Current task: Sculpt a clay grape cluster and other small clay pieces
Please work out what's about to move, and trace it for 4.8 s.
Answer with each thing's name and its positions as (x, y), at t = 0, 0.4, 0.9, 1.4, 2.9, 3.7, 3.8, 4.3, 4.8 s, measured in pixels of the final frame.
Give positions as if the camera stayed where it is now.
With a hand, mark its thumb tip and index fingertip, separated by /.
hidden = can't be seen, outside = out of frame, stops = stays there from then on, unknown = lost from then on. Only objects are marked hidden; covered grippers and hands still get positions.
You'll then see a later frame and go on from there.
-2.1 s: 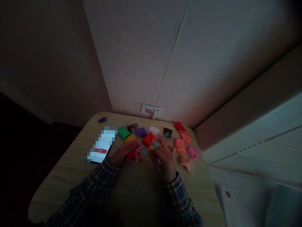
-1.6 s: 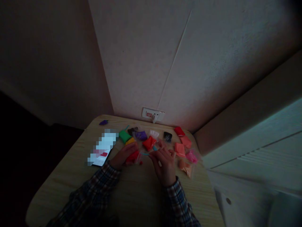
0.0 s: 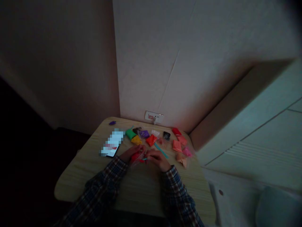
red clay in clear plastic bag: (137, 158) (125, 150) (138, 156) (139, 157) hidden (138, 162) (138, 160) (129, 149) (131, 150)
teal sculpting tool: (146, 158) (156, 162) (157, 155) (157, 159) (146, 162) (140, 168) (139, 169) (138, 174) (144, 163)
small red clay piece: hidden (159, 160) hidden hidden (145, 159) (146, 161) (138, 182) stops
left hand: (142, 145)/(143, 154) (132, 142)/(136, 142) (139, 156)/(139, 150) (144, 161)/(145, 157) unknown
right hand: (147, 158)/(146, 164) (160, 161)/(156, 165) (158, 157)/(156, 157) (156, 159)/(154, 160) (145, 161)/(147, 163) (145, 167)/(145, 172) (144, 167)/(143, 172) (131, 184)/(132, 178) (142, 168)/(142, 168)

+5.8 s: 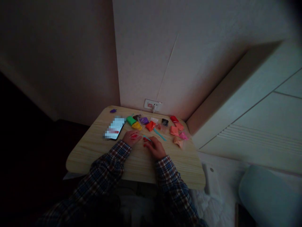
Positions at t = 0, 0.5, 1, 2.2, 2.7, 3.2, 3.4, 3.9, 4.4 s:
red clay in clear plastic bag: (134, 136) (137, 140) (137, 142) hidden (136, 139) (135, 136) (135, 135) stops
teal sculpting tool: (147, 138) (142, 139) (140, 142) (139, 139) (137, 141) (140, 137) (155, 134) (146, 146) (151, 142)
left hand: (141, 136)/(138, 138) (143, 141)/(143, 137) (145, 142)/(145, 141) unknown
right hand: (146, 143)/(144, 142) (144, 139)/(143, 141) (141, 140)/(142, 147) (138, 139)/(137, 139) (140, 139)/(135, 139) (138, 138)/(139, 138) (149, 136)/(149, 136) (144, 146)/(143, 145) (147, 140)/(149, 141)

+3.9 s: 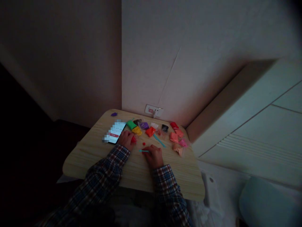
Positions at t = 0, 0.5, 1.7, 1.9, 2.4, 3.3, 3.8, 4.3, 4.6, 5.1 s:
red clay in clear plastic bag: (133, 140) (133, 140) (137, 141) (136, 141) (136, 139) (140, 144) (140, 143) (138, 140) (137, 138) (139, 142)
teal sculpting tool: (146, 151) (151, 148) (153, 139) (159, 138) stops
left hand: (133, 141)/(135, 138) (134, 139)/(136, 135) (141, 139)/(141, 140) (139, 139)/(139, 138) (139, 140)/(138, 137) (145, 144)/(144, 143) (143, 140)/(145, 141) (140, 135)/(141, 137) (141, 139)/(140, 137) (142, 138)/(142, 140)
right hand: (144, 152)/(143, 151) (147, 146)/(149, 147) (152, 144)/(151, 136) (160, 145)/(157, 137) (161, 147)/(159, 138) (148, 148)/(143, 142) (155, 146)/(151, 141) (149, 144)/(148, 138) (146, 143)/(145, 142) (149, 142)/(146, 144)

